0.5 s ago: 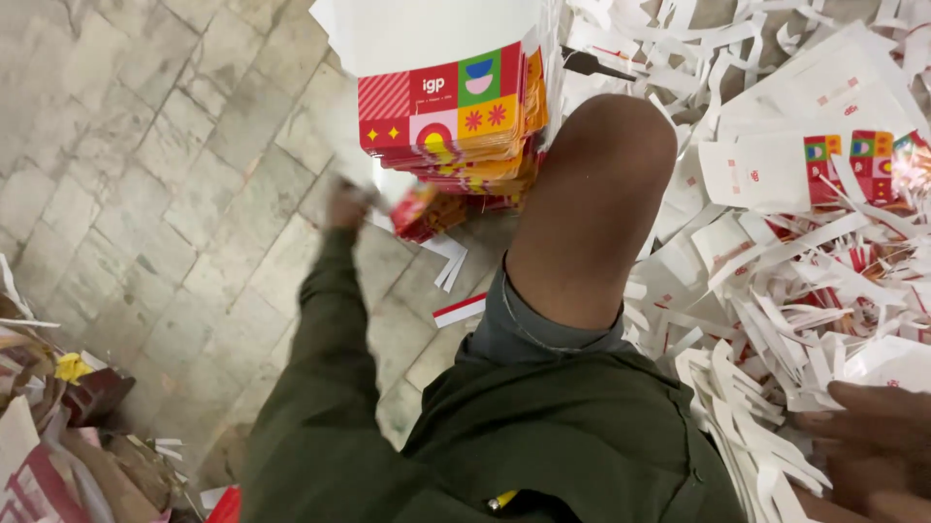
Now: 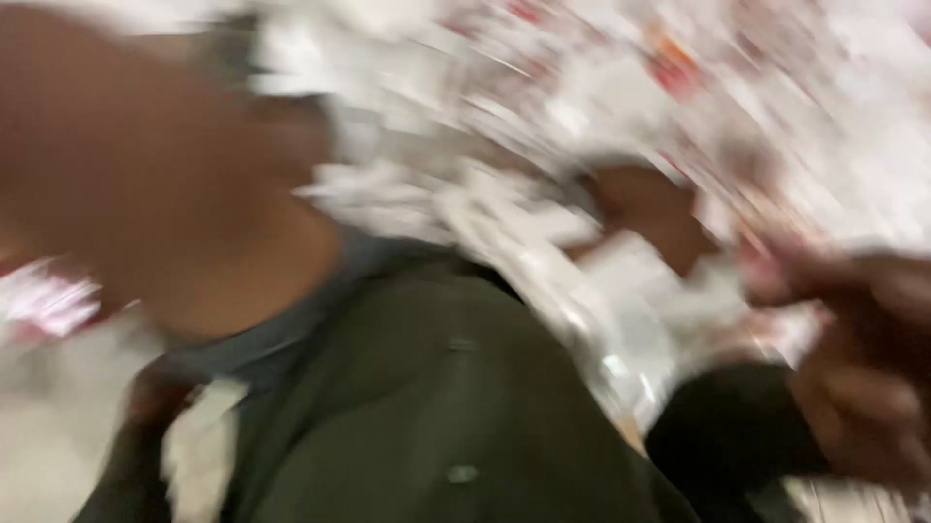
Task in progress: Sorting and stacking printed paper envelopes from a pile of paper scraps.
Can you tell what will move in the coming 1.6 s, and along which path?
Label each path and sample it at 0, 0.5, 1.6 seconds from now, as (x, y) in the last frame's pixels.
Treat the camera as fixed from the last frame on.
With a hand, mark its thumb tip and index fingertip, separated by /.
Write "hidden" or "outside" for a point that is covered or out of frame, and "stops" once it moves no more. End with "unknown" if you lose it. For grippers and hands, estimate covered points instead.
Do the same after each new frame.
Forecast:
bundle of printed envelopes with scrap edges: (691, 302) (691, 302) (698, 444)
left hand: (218, 347)/(204, 345) (470, 343)/(475, 325) (799, 491)/(792, 409)

